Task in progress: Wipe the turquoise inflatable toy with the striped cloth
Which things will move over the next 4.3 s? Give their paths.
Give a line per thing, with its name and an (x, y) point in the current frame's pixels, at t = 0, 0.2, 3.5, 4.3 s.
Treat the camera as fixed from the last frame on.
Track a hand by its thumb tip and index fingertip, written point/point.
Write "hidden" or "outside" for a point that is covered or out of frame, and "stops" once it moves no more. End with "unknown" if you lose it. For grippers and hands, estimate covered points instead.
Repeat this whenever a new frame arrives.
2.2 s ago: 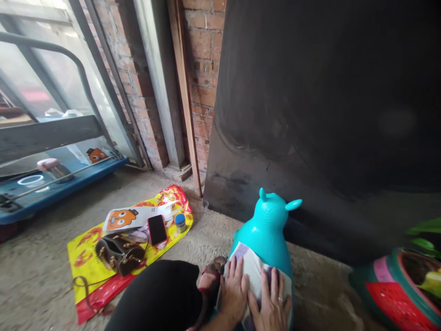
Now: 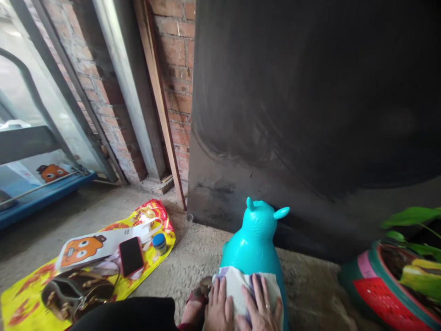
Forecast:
white and purple striped cloth: (243, 300) (246, 281) (250, 278) (252, 300)
left hand: (227, 296)/(224, 279) (230, 270)/(226, 257) (241, 272)/(240, 254) (249, 298)/(252, 274)
right hand: (240, 302)/(241, 279) (244, 279)/(243, 260) (261, 259)/(273, 258) (270, 309)/(268, 294)

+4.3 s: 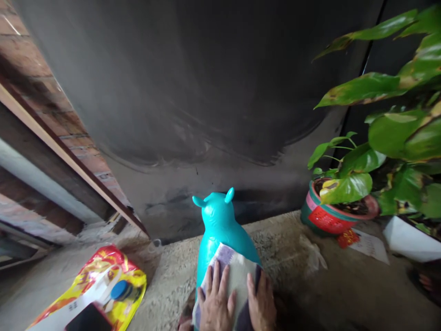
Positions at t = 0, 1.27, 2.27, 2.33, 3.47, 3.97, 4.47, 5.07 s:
white and purple striped cloth: (234, 289) (227, 284) (229, 292) (227, 292) (227, 283) (225, 277) (217, 304) (223, 322)
left hand: (228, 291)/(226, 267) (223, 295)/(218, 272) (221, 310)/(214, 285) (220, 302)/(213, 279) (221, 287)/(213, 267) (219, 277)/(211, 259) (218, 329)/(235, 313) outside
right hand: (253, 285)/(250, 273) (237, 280)/(248, 266) (238, 292)/(250, 276) (237, 280)/(249, 264) (236, 261)/(248, 248) (241, 254)/(241, 253) (235, 315)/(236, 317) (248, 322)/(254, 324)

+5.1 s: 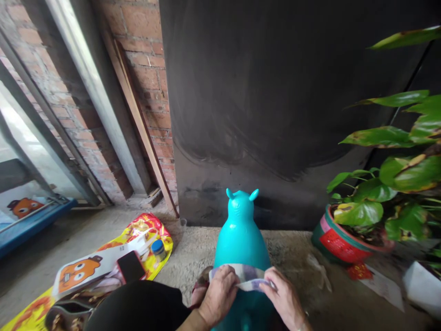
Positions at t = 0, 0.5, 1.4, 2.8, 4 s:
white and purple striped cloth: (242, 278) (241, 280) (246, 224) (242, 273) (238, 260)
left hand: (235, 285)/(239, 287) (234, 295)/(237, 294) (231, 231)/(231, 234) (236, 273)/(230, 257) (230, 257)/(223, 245)
right hand: (261, 281)/(265, 287) (259, 272)/(264, 277) (273, 231)/(275, 233) (244, 286)/(254, 268) unknown

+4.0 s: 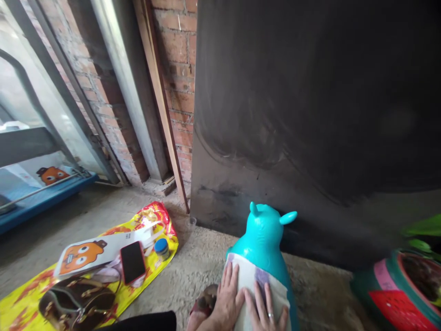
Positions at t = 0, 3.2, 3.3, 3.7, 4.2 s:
white and purple striped cloth: (252, 294) (249, 299) (253, 290) (254, 279) (255, 311)
left hand: (242, 287)/(235, 265) (239, 304)/(232, 282) (241, 291)/(233, 270) (245, 271)/(237, 253) (246, 304)/(244, 278)

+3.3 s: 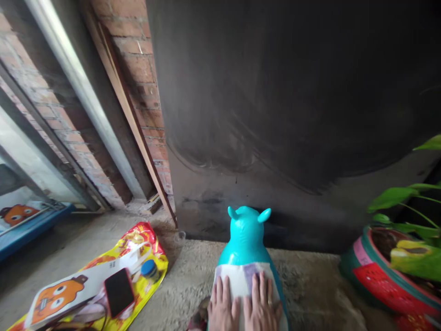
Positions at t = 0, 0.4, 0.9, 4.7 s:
white and purple striped cloth: (244, 297) (243, 285) (248, 318) (246, 329)
left hand: (233, 300)/(224, 280) (234, 279)/(226, 262) (237, 314)/(234, 287) unknown
right hand: (249, 296)/(254, 274) (249, 277)/(254, 259) (260, 319)/(267, 300) outside/(249, 317)

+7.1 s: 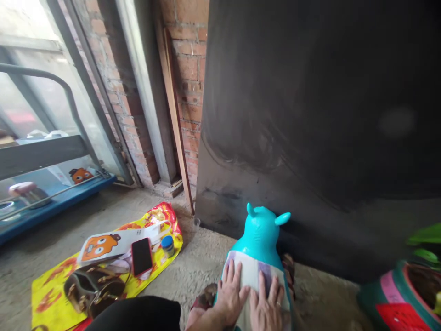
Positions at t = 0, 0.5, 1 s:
left hand: (245, 288)/(238, 265) (241, 274)/(234, 257) (238, 286)/(231, 267)
right hand: (255, 289)/(261, 275) (251, 277)/(256, 262) (247, 297)/(252, 279)

